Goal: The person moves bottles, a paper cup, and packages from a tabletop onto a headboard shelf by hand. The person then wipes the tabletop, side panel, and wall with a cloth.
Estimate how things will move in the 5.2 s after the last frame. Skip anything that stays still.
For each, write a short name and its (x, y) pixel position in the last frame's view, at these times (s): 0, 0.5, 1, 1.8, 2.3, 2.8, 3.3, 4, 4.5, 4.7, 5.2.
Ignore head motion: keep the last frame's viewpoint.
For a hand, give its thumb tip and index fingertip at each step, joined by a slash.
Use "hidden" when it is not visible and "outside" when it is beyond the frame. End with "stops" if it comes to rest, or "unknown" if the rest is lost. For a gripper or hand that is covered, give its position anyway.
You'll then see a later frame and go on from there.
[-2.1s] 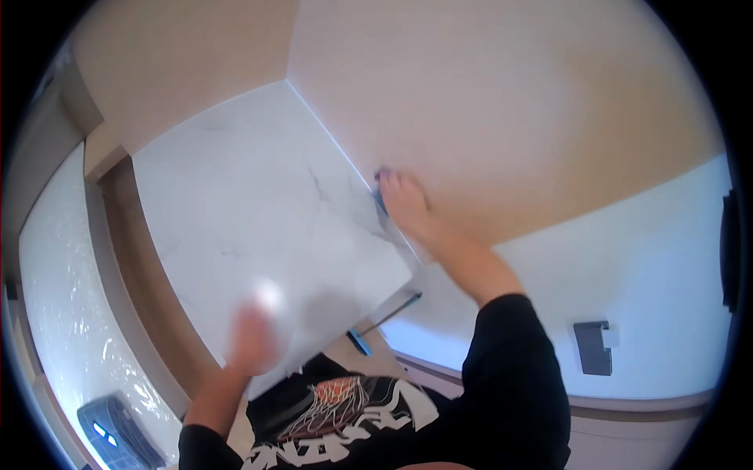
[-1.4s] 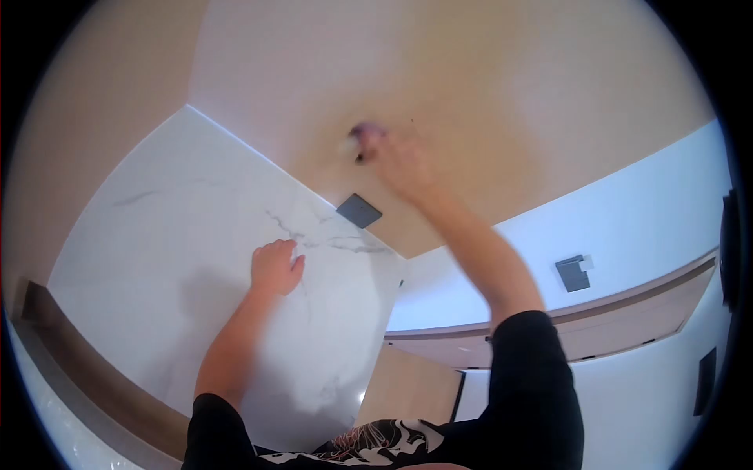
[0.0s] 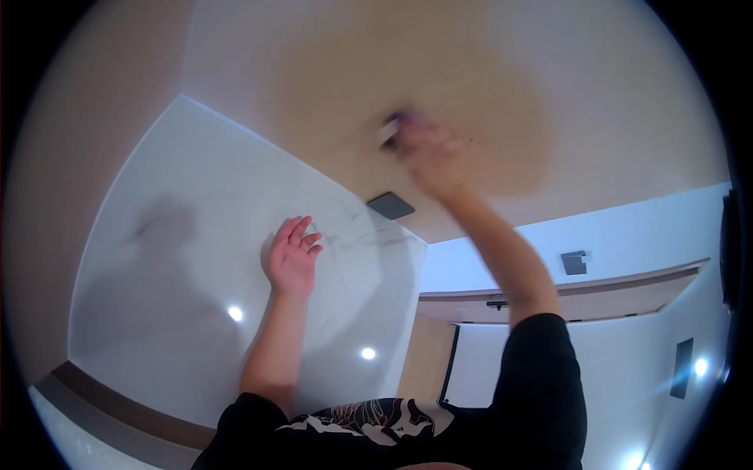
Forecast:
purple cloth with black trim: (401, 128) (443, 117) (405, 221) (380, 229) (530, 123) (448, 130) (550, 54) (551, 49) (574, 10) (511, 14) outside
left hand: (280, 238)/(296, 221) (300, 240)/(318, 229) (304, 245)/(320, 234) (322, 247)/(329, 238) (247, 259)/(245, 233) (237, 258)/(239, 235) (245, 262)/(243, 233) unknown
right hand: (412, 150)/(407, 126) (441, 139)/(436, 112) (411, 231)/(409, 210) (382, 239)/(384, 220) (523, 137)/(534, 121) (447, 147)/(448, 129) (537, 74)/(549, 56) (537, 64)/(546, 47) (560, 27)/(569, 7) (497, 34)/(505, 16) outside

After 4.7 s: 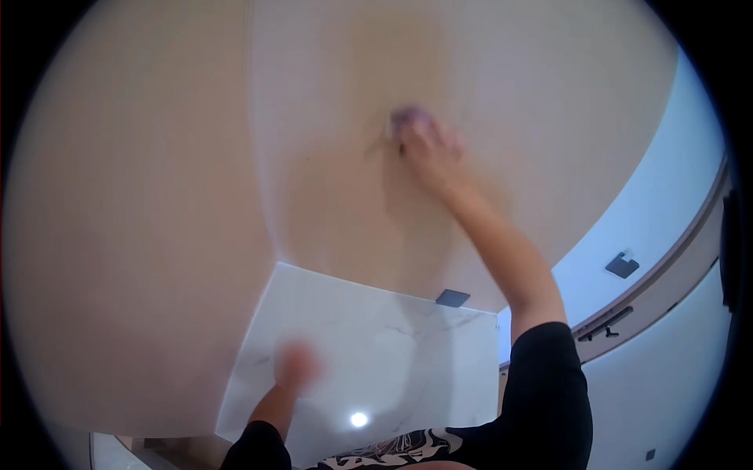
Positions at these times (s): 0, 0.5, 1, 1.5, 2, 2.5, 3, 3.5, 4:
purple cloth with black trim: (407, 123) (394, 52) (332, 216) (278, 158) (262, 77) (286, 61) (295, 256) (276, 211) (310, 135)
right hand: (410, 150)/(404, 130) (395, 81)/(387, 60) (346, 230)/(335, 221) (292, 176)/(285, 165) (267, 100)/(261, 83) (295, 86)/(283, 71) (302, 273)/(295, 264) (289, 225)/(282, 212) (324, 161)/(312, 143)

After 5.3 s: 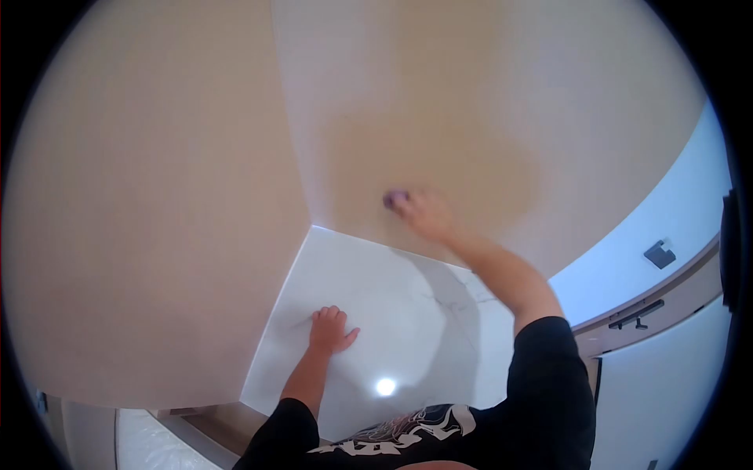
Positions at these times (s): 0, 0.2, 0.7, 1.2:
purple cloth with black trim: (395, 200) (442, 97) (421, 217) (451, 270)
left hand: (355, 331)/(342, 321) (355, 330)/(342, 320) (356, 331)/(343, 321) (363, 341)/(354, 335)
right hand: (407, 213)/(401, 202) (441, 133)/(430, 109) (432, 231)/(421, 219) (450, 273)/(446, 269)

